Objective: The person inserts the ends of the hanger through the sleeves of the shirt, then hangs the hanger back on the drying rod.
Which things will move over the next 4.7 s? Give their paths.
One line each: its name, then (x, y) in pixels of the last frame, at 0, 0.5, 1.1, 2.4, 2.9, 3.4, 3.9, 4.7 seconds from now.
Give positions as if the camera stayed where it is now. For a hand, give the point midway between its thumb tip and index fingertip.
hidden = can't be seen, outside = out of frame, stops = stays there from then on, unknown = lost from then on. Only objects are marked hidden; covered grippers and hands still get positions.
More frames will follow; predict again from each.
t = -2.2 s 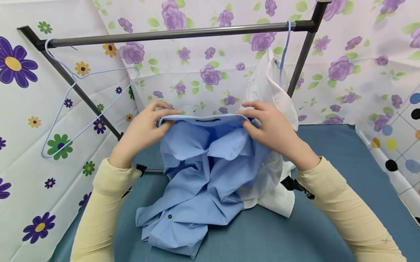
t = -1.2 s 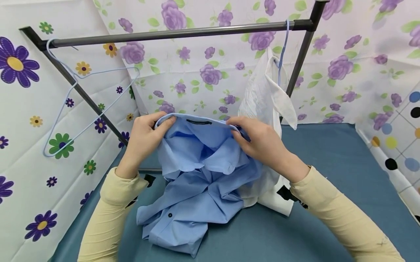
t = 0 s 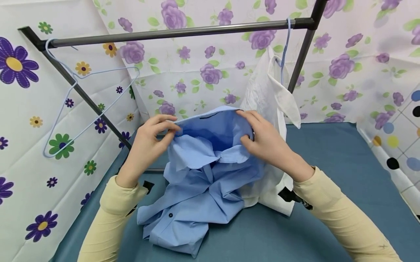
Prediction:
light blue wire hanger: (85, 98) (85, 98) (85, 98) (87, 96) (98, 97) (122, 95) (161, 94) (149, 82)
left hand: (175, 131) (173, 124) (178, 132) (61, 124) (89, 121) (120, 121) (136, 120) (123, 120)

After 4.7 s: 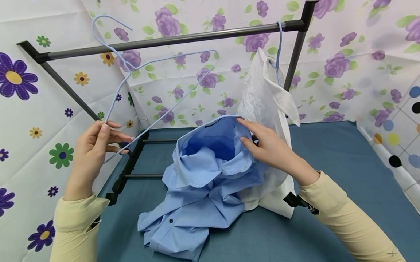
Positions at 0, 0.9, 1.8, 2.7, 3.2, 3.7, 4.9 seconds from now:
light blue wire hanger: (143, 89) (148, 130) (185, 140) (173, 130) (192, 135) (207, 134) (198, 140)
left hand: (118, 127) (97, 149) (130, 148) (121, 146) (140, 147) (159, 148) (149, 155)
right hand: (235, 130) (238, 129) (238, 129) (233, 122) (214, 118) (213, 115) (221, 129)

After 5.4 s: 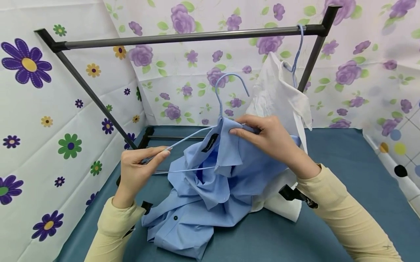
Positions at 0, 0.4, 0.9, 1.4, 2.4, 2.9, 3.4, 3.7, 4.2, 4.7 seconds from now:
light blue wire hanger: (219, 140) (221, 141) (224, 141) (225, 142) (230, 133) (238, 131) (241, 139) (241, 143) (240, 146) (235, 152)
left hand: (167, 152) (170, 151) (172, 152) (172, 148) (174, 151) (196, 159) (165, 150) (156, 146) (151, 144) (150, 140)
right hand: (229, 131) (229, 131) (230, 132) (227, 133) (236, 124) (246, 122) (248, 128) (251, 138) (248, 143) (240, 151)

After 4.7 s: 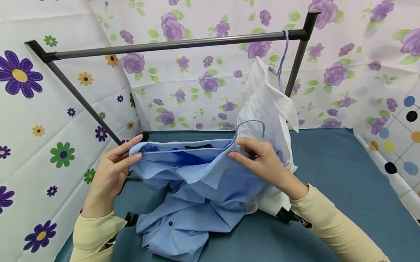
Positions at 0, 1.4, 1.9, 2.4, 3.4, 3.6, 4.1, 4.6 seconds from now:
light blue collared shirt: (202, 189) (205, 185) (205, 184) (206, 184) (206, 184) (210, 188) (214, 188) (208, 186)
light blue wire hanger: (224, 155) (223, 157) (223, 156) (225, 155) (224, 153) (214, 155) (216, 152) (221, 150)
left hand: (141, 146) (148, 135) (150, 137) (153, 137) (148, 142) (179, 151) (212, 157) (176, 151)
right hand: (229, 153) (226, 160) (232, 162) (236, 159) (222, 150) (212, 150) (216, 145) (223, 143)

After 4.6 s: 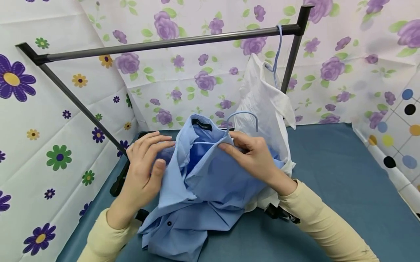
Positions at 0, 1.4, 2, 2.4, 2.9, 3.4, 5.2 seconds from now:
light blue collared shirt: (203, 186) (194, 192) (193, 192) (193, 189) (195, 189) (193, 189) (182, 118)
light blue wire hanger: (215, 149) (180, 158) (172, 157) (173, 154) (185, 150) (180, 149) (117, 73)
left hand: (170, 152) (151, 159) (140, 159) (149, 155) (135, 163) (120, 169) (106, 141)
right hand: (218, 142) (213, 151) (225, 154) (227, 150) (242, 145) (241, 139) (209, 157)

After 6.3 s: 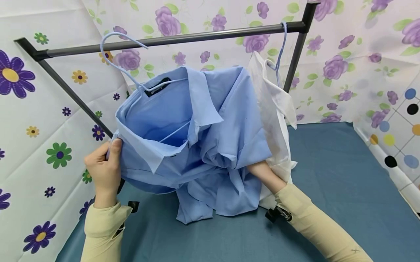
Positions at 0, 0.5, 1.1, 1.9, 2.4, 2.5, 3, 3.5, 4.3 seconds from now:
light blue collared shirt: (197, 143) (197, 139) (210, 138) (228, 143) (230, 142) (231, 140) (237, 137) (242, 135) hidden
light blue wire hanger: (159, 111) (172, 96) (199, 86) (230, 89) (246, 88) (247, 88) (264, 90) (269, 90) (259, 89)
left hand: (116, 151) (130, 141) (170, 127) (213, 128) (249, 133) (255, 132) (280, 133) (294, 131) unknown
right hand: (242, 152) (236, 149) (238, 147) (241, 150) (243, 153) (243, 155) (245, 165) (250, 176) unknown

